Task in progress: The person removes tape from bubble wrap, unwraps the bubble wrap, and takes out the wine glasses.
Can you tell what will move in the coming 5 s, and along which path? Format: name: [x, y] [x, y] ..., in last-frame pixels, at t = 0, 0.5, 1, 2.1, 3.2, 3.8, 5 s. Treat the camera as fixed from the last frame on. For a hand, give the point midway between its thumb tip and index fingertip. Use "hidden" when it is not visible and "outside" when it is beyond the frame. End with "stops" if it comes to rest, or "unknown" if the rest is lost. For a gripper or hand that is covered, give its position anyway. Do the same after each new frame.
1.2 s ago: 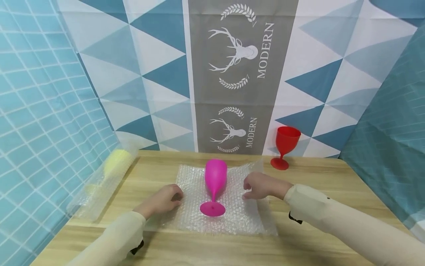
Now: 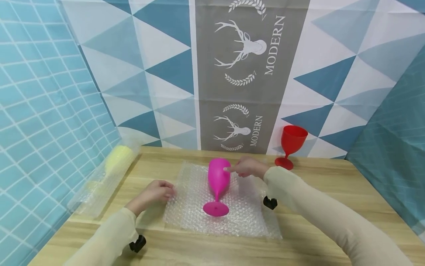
pink plastic wine glass: [218, 182] [219, 181] [218, 181] [216, 181] [219, 183] [220, 190] [260, 180]
right hand: [227, 173] [223, 170] [220, 169] [214, 166] [215, 167] [220, 171] [265, 163]

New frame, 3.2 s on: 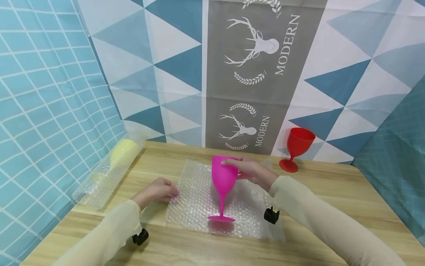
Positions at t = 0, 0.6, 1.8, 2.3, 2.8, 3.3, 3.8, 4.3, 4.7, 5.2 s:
pink plastic wine glass: [224, 182] [225, 189] [267, 181] [283, 174] [298, 168] [303, 163] [305, 160] [305, 159] [306, 160] [312, 163]
right hand: [221, 166] [226, 170] [272, 165] [289, 161] [307, 157] [313, 151] [314, 148] [315, 147] [314, 148] [321, 151]

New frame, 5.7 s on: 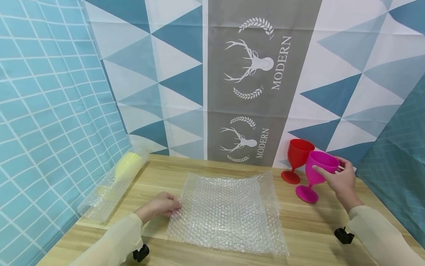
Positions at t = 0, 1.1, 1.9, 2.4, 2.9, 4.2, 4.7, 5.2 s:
left hand: [176, 210] [177, 208] [177, 209] [178, 209] [176, 209] [177, 208] [168, 205] [140, 178]
right hand: [327, 162] [328, 163] [314, 164] [302, 177] [304, 178] [278, 212] [273, 218] [273, 221]

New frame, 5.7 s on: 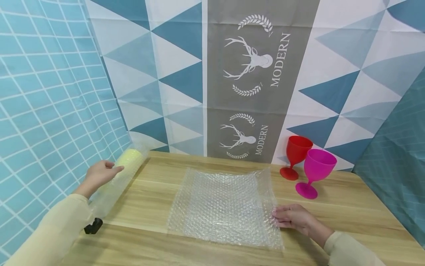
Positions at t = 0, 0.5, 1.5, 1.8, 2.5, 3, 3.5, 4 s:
yellow wine glass in bubble wrap: [118, 180] [118, 180] [121, 180] [127, 184] [143, 189] [152, 188] [168, 185] [191, 196]
left hand: [111, 166] [105, 175] [109, 179] [114, 180] [132, 185] [141, 186] [158, 185] [182, 195]

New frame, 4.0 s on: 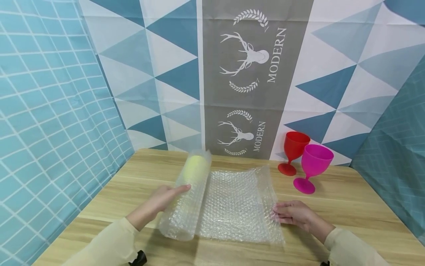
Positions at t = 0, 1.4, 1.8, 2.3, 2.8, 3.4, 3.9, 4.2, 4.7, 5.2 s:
yellow wine glass in bubble wrap: [188, 194] [211, 196] [211, 195] [208, 196] [209, 195] [212, 197] stops
left hand: [180, 192] [203, 200] [204, 199] [201, 199] [202, 198] [201, 202] [199, 204] [202, 204] [199, 201] [202, 204]
right hand: [270, 213] [271, 213] [271, 211] [275, 198] [259, 178] [237, 174] [227, 171] [223, 175] [218, 175] [211, 175]

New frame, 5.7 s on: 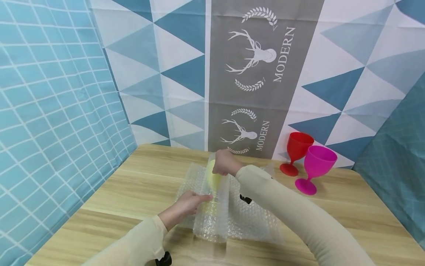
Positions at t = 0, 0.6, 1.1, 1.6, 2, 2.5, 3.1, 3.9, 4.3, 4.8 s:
right hand: [216, 172] [220, 171] [222, 172] [222, 171] [222, 171] [224, 170] [227, 170] [227, 168] [226, 166] [230, 163]

